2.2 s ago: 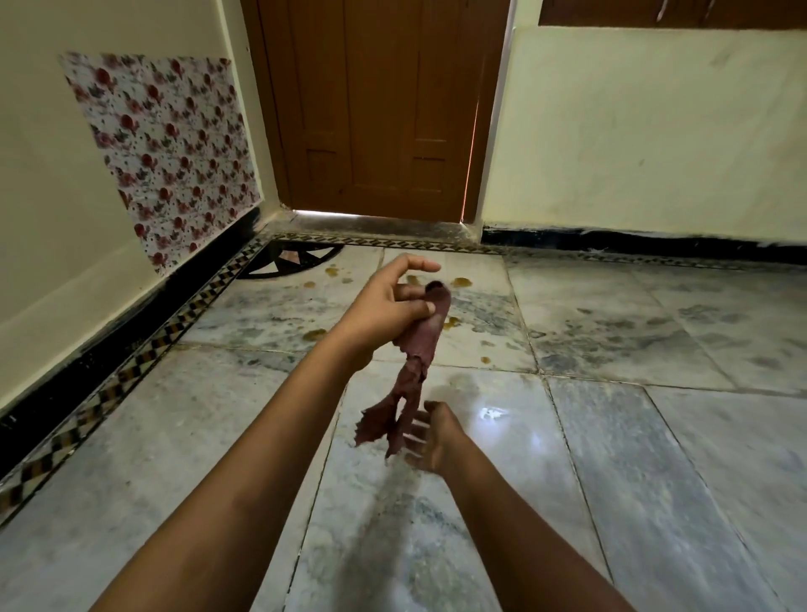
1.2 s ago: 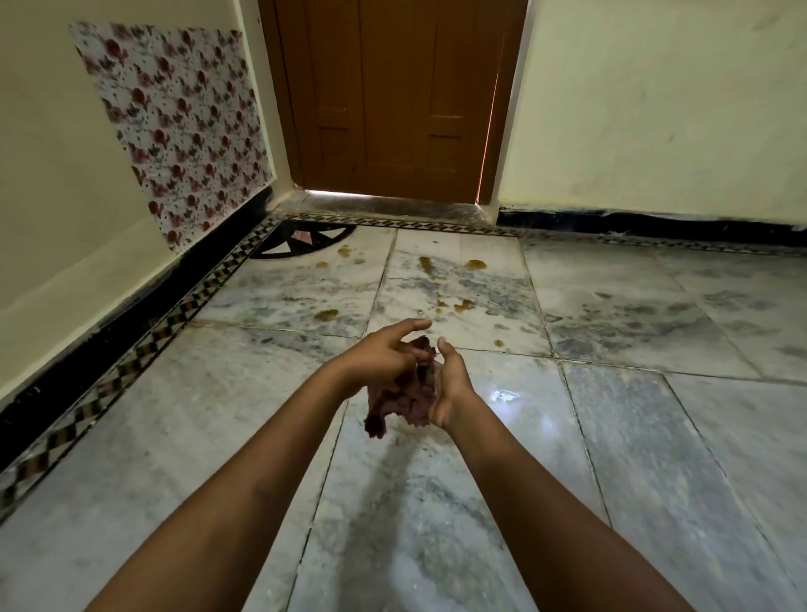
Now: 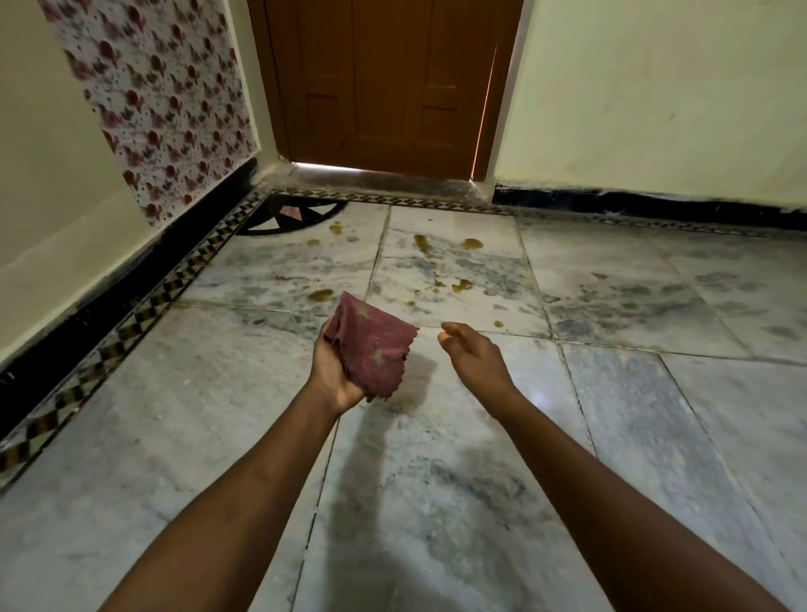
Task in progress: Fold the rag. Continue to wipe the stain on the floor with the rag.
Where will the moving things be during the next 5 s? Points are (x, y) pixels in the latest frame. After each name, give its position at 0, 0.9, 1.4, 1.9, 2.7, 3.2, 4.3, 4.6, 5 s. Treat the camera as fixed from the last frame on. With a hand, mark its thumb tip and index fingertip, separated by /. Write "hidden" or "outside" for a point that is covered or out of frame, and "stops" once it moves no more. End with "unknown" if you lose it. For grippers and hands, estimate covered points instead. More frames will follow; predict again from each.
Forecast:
maroon rag: (372, 344) (373, 289) (369, 290) (349, 285) (309, 293) (298, 293) (263, 282) (311, 295) (242, 297)
left hand: (344, 311)/(383, 319) (352, 265)/(365, 265) (350, 275)/(355, 275) (333, 276)/(348, 274) (325, 287)/(306, 284) (305, 286)/(288, 289) (277, 272)/(259, 267) (329, 290)/(312, 285) (251, 285)/(228, 284)
right hand: (441, 332)/(438, 322) (457, 284)/(456, 272) (437, 273)/(423, 270) (414, 281)/(405, 267) (371, 274)/(366, 262) (372, 274)/(366, 262) (371, 273)/(366, 262) (371, 271)/(365, 261) (356, 269)/(353, 255)

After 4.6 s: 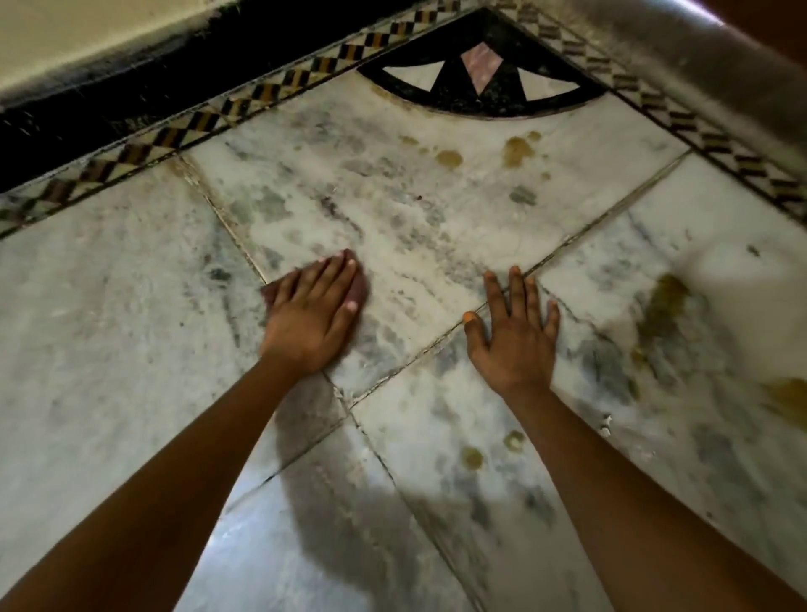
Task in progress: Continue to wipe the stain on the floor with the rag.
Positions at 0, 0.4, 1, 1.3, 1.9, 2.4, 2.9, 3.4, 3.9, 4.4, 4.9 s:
maroon rag: (322, 285) (254, 204) (346, 170) (343, 123) (413, 158) (389, 183) (367, 202) (456, 133) (504, 165) (481, 204) (551, 120)
left hand: (354, 300)/(352, 261) (276, 192)/(249, 169) (368, 170)/(362, 142) (365, 115)/(352, 92) (428, 160)/(433, 132) (409, 183)/(406, 151) (387, 200)/(384, 168) (483, 124)/(474, 101) (517, 173)/(534, 156) (495, 216)/(512, 195) (582, 120)/(583, 98)
right hand: (468, 312)/(491, 270) (456, 278)/(484, 238) (458, 283)/(486, 245) (458, 282)/(486, 245) (459, 278)/(485, 238) (458, 277)/(484, 234) (534, 261)/(564, 226) (532, 260)/(560, 227) (532, 263)/(560, 229) (535, 262)/(562, 227) (559, 263)/(564, 223)

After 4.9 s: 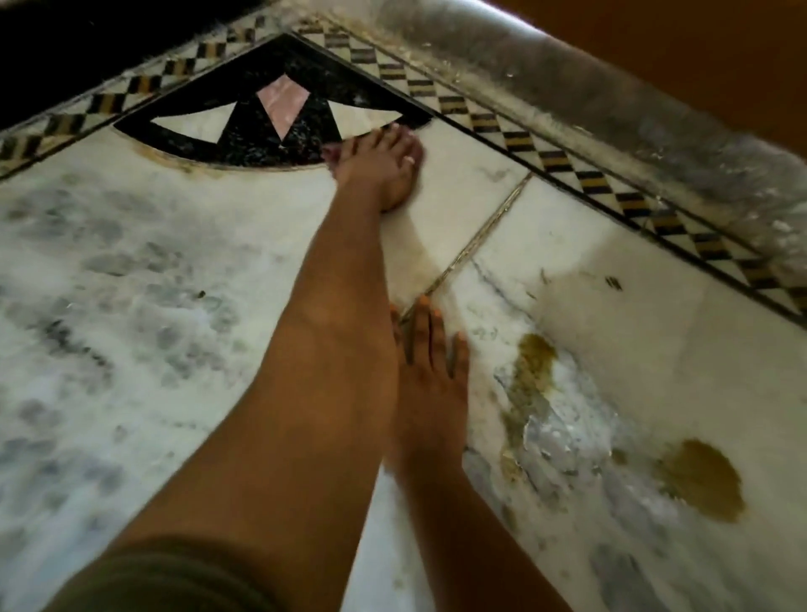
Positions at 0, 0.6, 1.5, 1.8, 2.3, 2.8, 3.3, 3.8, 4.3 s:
maroon rag: (376, 159) (246, 240) (141, 461) (59, 393) outside outside outside outside outside
left hand: (408, 155)/(407, 129) (283, 239)/(282, 201) (179, 487)/(186, 406) (127, 374)/(75, 333) (124, 583)/(162, 519) outside outside outside outside
right hand: (378, 371)/(392, 298) (358, 363)/(390, 298) (363, 359)/(394, 300) (363, 359)/(394, 303) outside/(451, 506) outside outside outside outside

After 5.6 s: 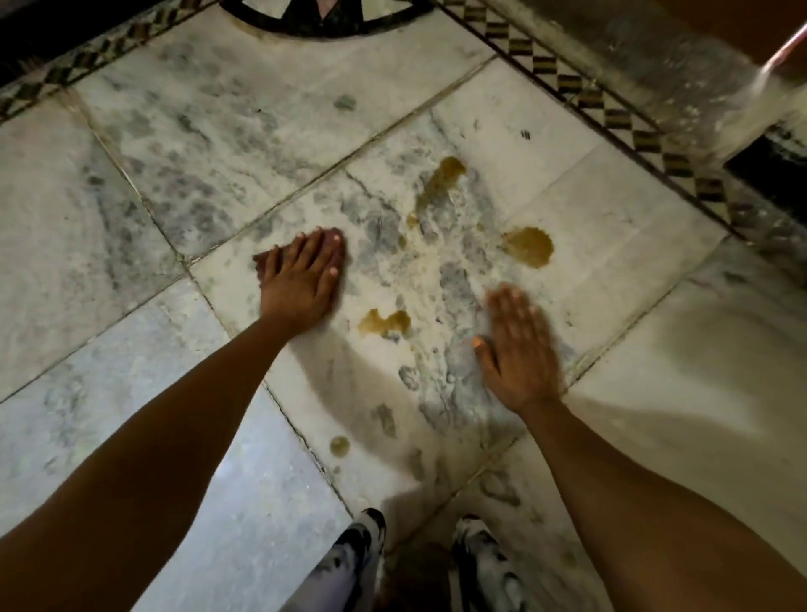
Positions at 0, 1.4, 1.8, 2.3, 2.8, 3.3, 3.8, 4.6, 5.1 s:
maroon rag: (303, 259) (437, 184) (453, 160) (461, 121) (503, 213) (477, 244) (532, 275) (425, 239) (328, 282)
left hand: (331, 268)/(330, 236) (460, 197)/(466, 174) (481, 171)/(481, 147) (488, 128)/(487, 105) (509, 238)/(530, 218) (495, 262)/(506, 235) (547, 303)/(566, 279) (455, 245)/(449, 213) (356, 272)/(332, 246)
right hand: (477, 331)/(495, 294) (529, 307)/(564, 286) (529, 306)/(563, 289) (529, 311)/(562, 292) (527, 314)/(564, 284) (551, 330)/(587, 300) (552, 329)/(590, 297) (549, 330)/(587, 302) (478, 362)/(495, 319)

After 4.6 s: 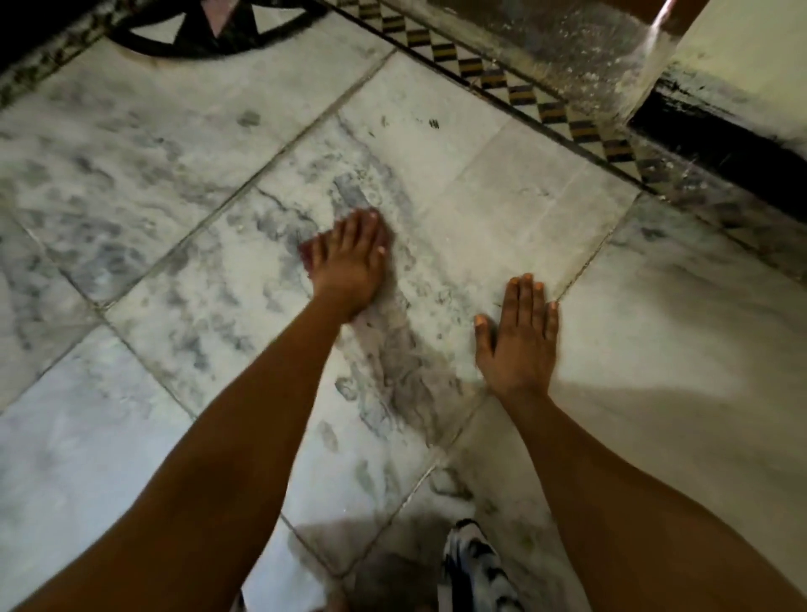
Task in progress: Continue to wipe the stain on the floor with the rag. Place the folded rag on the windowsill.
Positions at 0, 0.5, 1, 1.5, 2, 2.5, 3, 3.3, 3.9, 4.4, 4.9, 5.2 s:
maroon rag: (347, 244) (253, 304) (301, 344) (334, 310) (258, 383) (261, 417) (317, 448) (220, 328) (256, 353) (302, 336) (345, 351) (292, 279)
left hand: (377, 244)/(368, 214) (280, 288)/(253, 265) (315, 371)/(333, 333) (358, 326)/(362, 292) (297, 383)/(279, 345) (273, 440)/(287, 396) (332, 485)/(348, 438) (256, 336)/(241, 300) (283, 380)/(276, 332) (322, 351)/(325, 316) (329, 315)/(352, 313) (281, 228)/(297, 231)
right hand: (479, 315)/(515, 281) (415, 359)/(428, 312) (415, 358)/(430, 313) (415, 359)/(430, 314) (407, 390)/(418, 342) (405, 389)/(415, 339) (420, 373)/(432, 329) (432, 368)/(445, 321) (435, 369)/(444, 322) (429, 380)/(439, 318) (437, 318)/(446, 275) (421, 256)/(428, 213)

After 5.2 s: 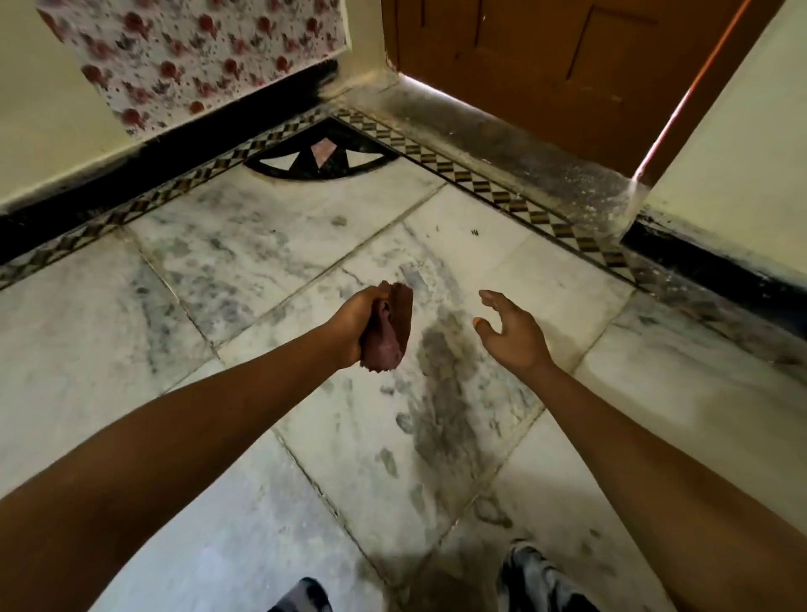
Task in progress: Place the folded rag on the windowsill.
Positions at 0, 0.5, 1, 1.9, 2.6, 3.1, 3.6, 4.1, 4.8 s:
maroon rag: (387, 327) (362, 287) (252, 78) hidden hidden hidden hidden hidden hidden
left hand: (384, 293)/(397, 295) (352, 262)/(361, 256) (236, 43)/(249, 26) unknown
right hand: (476, 319)/(480, 291) (439, 295)/(446, 262) (404, 105)/(420, 66) unknown

